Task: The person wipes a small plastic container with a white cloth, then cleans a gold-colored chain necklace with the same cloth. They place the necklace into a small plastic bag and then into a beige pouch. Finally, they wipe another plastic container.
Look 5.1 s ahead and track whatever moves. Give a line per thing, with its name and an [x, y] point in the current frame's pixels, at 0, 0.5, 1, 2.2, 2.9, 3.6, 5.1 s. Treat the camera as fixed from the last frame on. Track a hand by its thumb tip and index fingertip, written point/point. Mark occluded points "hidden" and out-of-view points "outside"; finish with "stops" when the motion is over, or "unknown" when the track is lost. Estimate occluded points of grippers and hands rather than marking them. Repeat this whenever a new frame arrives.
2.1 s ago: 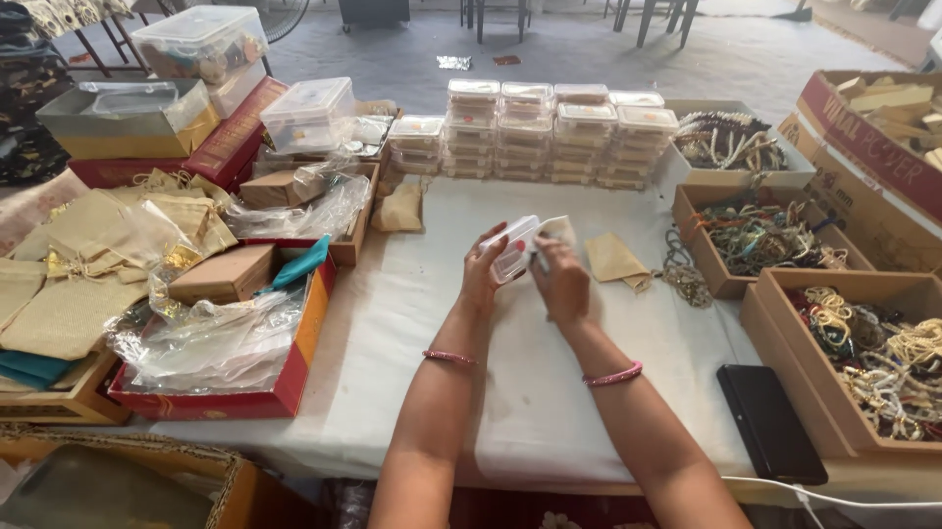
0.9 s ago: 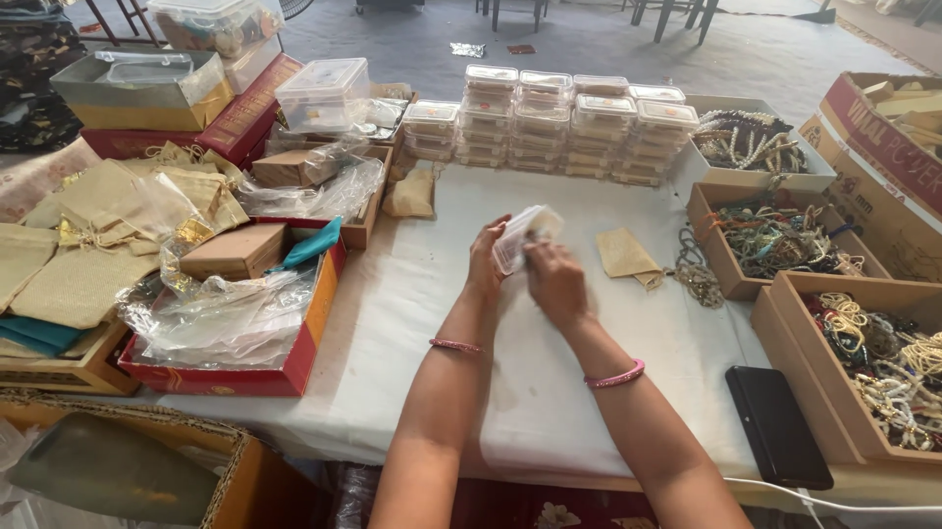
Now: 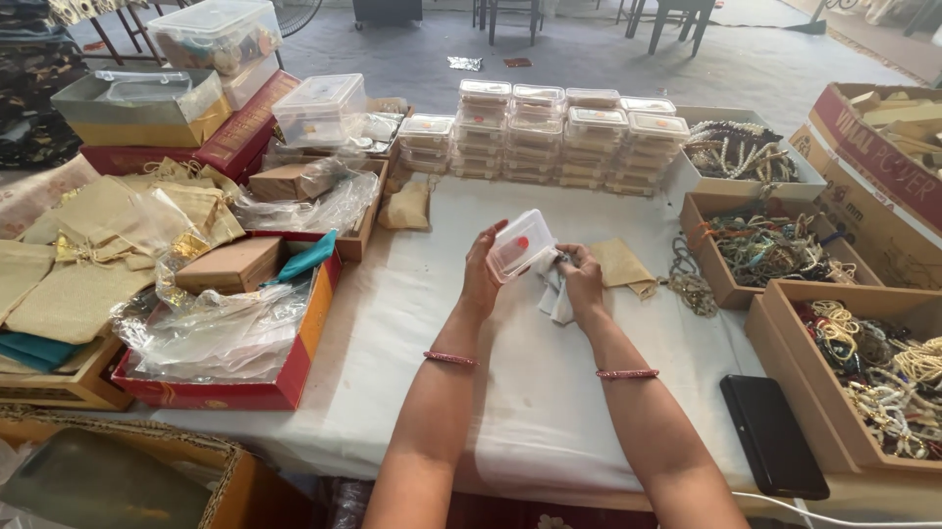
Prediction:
small clear plastic container with red dot: [520, 245] [560, 255] [551, 245] [509, 237] [521, 237] [511, 230] [514, 230]
white cloth: [555, 288] [570, 253] [571, 240] [507, 256] [520, 271] stops
left hand: [490, 235]/[506, 221] [564, 284]/[547, 241] [544, 252]/[546, 247] [459, 234]/[498, 226] [494, 233]/[512, 234] [497, 232]/[517, 234] [504, 237]/[516, 236]
right hand: [561, 263]/[560, 248] [583, 241]/[580, 230] [564, 250]/[566, 233] [507, 290]/[497, 272] [515, 286]/[511, 272] [521, 273]/[519, 254] [522, 272]/[524, 255]

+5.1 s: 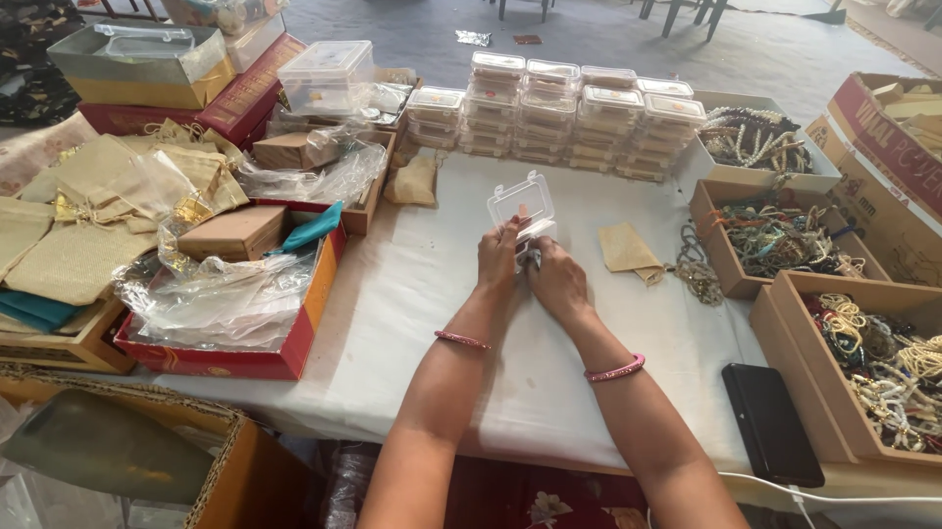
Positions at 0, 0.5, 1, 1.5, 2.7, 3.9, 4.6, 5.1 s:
small clear plastic container with red dot: [524, 215] [509, 212] [520, 212] [521, 213] [519, 204] [493, 199] [543, 221] [541, 216]
white cloth: [531, 250] [519, 248] [536, 237] [532, 270] [541, 227] [512, 249] [572, 194] [536, 226]
left hand: [513, 222]/[525, 222] [506, 222]/[523, 218] [519, 227]/[530, 220] [519, 227]/[529, 222] [493, 206]/[525, 206] [482, 204]/[502, 193] [550, 247]/[547, 218] [543, 240]/[546, 211]
right hand: [531, 258]/[533, 241] [516, 269]/[509, 249] [527, 261]/[525, 242] [524, 263]/[523, 243] [530, 243]/[538, 224] [514, 278]/[497, 252] [545, 234]/[566, 195] [536, 258]/[525, 228]

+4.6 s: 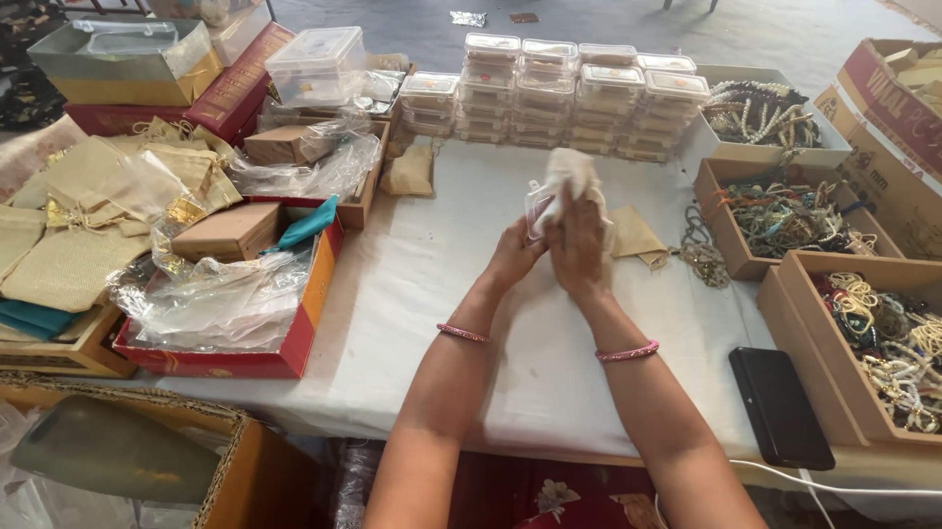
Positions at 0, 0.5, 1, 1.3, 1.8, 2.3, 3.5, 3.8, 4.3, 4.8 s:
small clear plastic container with red dot: [545, 210] [542, 205] [549, 207] [550, 223] [546, 222] [552, 229] [544, 222] [544, 222] [538, 201] [539, 209]
white cloth: [574, 182] [537, 215] [528, 214] [584, 183] [568, 189] [576, 188] [576, 203] [576, 208] [535, 213] [535, 220]
left hand: [551, 237]/[549, 207] [544, 230]/[547, 200] [543, 236]/[545, 203] [558, 246]/[555, 210] [554, 248]/[552, 220] [557, 253]/[554, 234] [554, 249]/[546, 205] [553, 249]/[546, 206] [533, 236]/[533, 202] [530, 252]/[530, 228]
right hand: [546, 223]/[567, 183] [537, 248]/[526, 218] [535, 248]/[527, 216] [573, 226]/[578, 193] [566, 227]/[564, 199] [572, 226]/[574, 201] [567, 232]/[578, 215] [575, 229]/[584, 217] [540, 249]/[533, 225] [544, 249]/[533, 226]

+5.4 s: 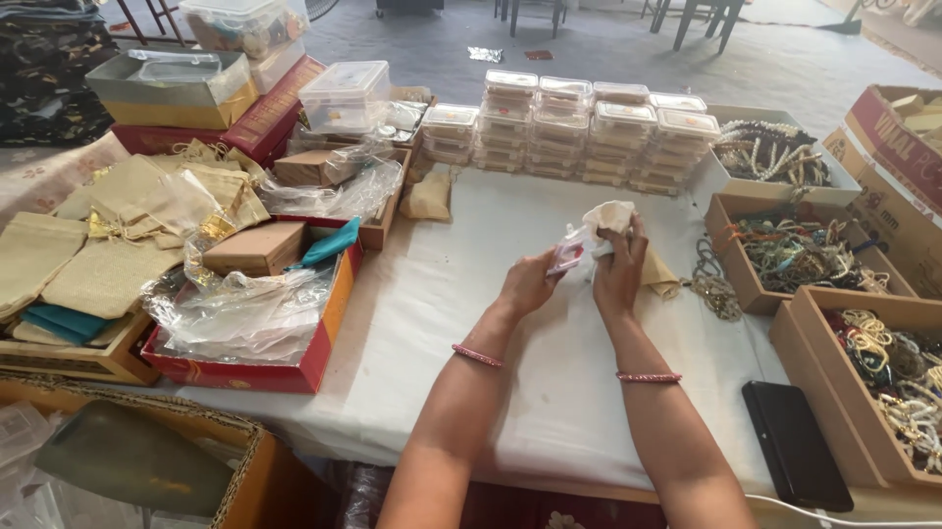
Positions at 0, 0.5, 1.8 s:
small clear plastic container with red dot: [574, 251] [546, 218] [608, 240]
white cloth: [608, 223] [554, 237] [643, 235]
left hand: [562, 268]/[558, 244] [555, 253]/[549, 224] [591, 246]/[605, 228]
right hand: [608, 250]/[600, 230] [571, 267]/[565, 249] [658, 238]/[633, 222]

